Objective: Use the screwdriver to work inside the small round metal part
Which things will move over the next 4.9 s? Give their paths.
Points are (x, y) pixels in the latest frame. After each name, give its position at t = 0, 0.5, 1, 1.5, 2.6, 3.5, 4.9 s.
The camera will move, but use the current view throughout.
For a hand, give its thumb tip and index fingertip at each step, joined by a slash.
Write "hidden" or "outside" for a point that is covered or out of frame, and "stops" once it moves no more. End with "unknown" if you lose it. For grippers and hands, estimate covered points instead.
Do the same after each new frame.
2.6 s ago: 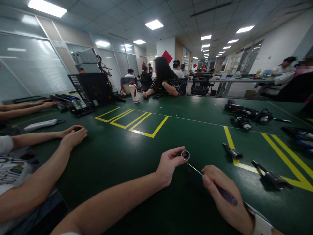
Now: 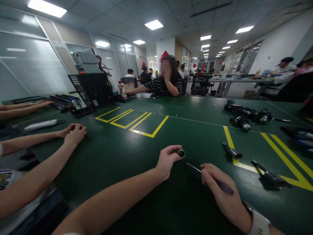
small round metal part: (181, 153) (185, 156) stops
purple-handled screwdriver: (209, 177) (203, 175) (204, 177) (204, 175) (203, 176) (202, 175) (200, 180)
left hand: (180, 155)/(181, 147) (185, 161)/(186, 149) (187, 161)/(186, 150) (188, 162)/(188, 152) (186, 162)/(187, 153) (186, 162)/(186, 152) (184, 161)/(188, 156)
right hand: (201, 171)/(204, 185) (197, 174)/(197, 181) (197, 173)/(198, 183) (196, 173)/(198, 183) (196, 174)/(197, 183) (194, 175)/(195, 182) (193, 180)/(192, 184)

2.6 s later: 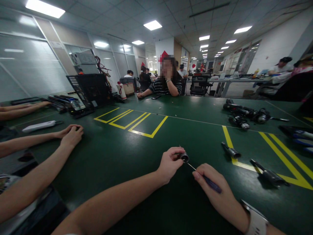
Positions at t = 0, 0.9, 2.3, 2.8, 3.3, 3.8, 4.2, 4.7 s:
small round metal part: (184, 157) (185, 157) (185, 158) (186, 159) (186, 159) (174, 149) (179, 150) (179, 155)
left hand: (186, 162)/(186, 153) (186, 162)/(185, 152) (183, 161)/(187, 156) (183, 162)/(188, 157) (184, 162)/(188, 157) (178, 154)/(177, 142) (184, 158)/(181, 143) (187, 162)/(182, 152)
right hand: (195, 174)/(196, 183) (194, 175)/(194, 182) (193, 180)/(191, 184) (193, 180)/(192, 185) (193, 180)/(191, 185) (194, 177)/(193, 184) (205, 171)/(197, 173) (204, 174)/(197, 176)

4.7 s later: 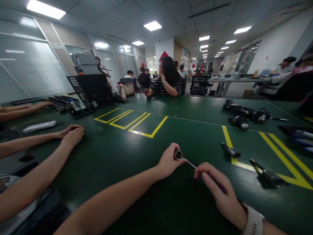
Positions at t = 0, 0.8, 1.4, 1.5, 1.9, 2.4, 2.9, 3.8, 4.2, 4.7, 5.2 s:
small round metal part: (178, 155) (180, 164) (181, 165) (181, 165) (180, 162) stops
purple-handled screwdriver: (204, 174) (202, 180) (202, 179) (203, 175) (204, 172) (204, 172) (204, 172) (203, 171) (203, 172) (202, 173) (202, 175)
left hand: (186, 162)/(181, 152) (185, 167)/(185, 166) (183, 167)/(185, 167) (184, 168)/(185, 167) (185, 166)/(184, 165) stops
right hand: (203, 173)/(196, 175) (197, 175)/(193, 183) (197, 173)/(193, 180) (199, 169)/(195, 179) (201, 167)/(196, 175) (201, 165)/(195, 172) (201, 165)/(195, 172) (200, 165)/(195, 171) (199, 166)/(194, 174) (199, 168)/(194, 175) (198, 169)/(194, 177)

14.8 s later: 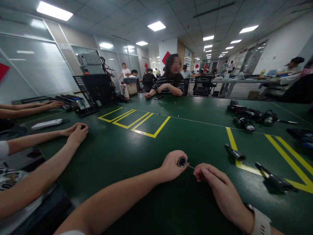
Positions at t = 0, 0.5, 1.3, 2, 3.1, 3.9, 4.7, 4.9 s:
purple-handled screwdriver: (204, 174) (204, 176) (205, 173) (205, 172) (205, 176) (206, 181) (207, 177) (207, 175)
left hand: (189, 165)/(186, 165) (187, 165)/(185, 165) (188, 166)/(185, 166) (188, 165)/(185, 165) (188, 167)/(186, 166) (191, 171)/(188, 168) stops
right hand: (202, 168)/(195, 174) (202, 170)/(196, 176) (202, 167)/(196, 172) (201, 166)/(195, 171) (202, 170)/(197, 177) (201, 177)/(195, 180) (203, 170)/(199, 179) (204, 167)/(198, 175)

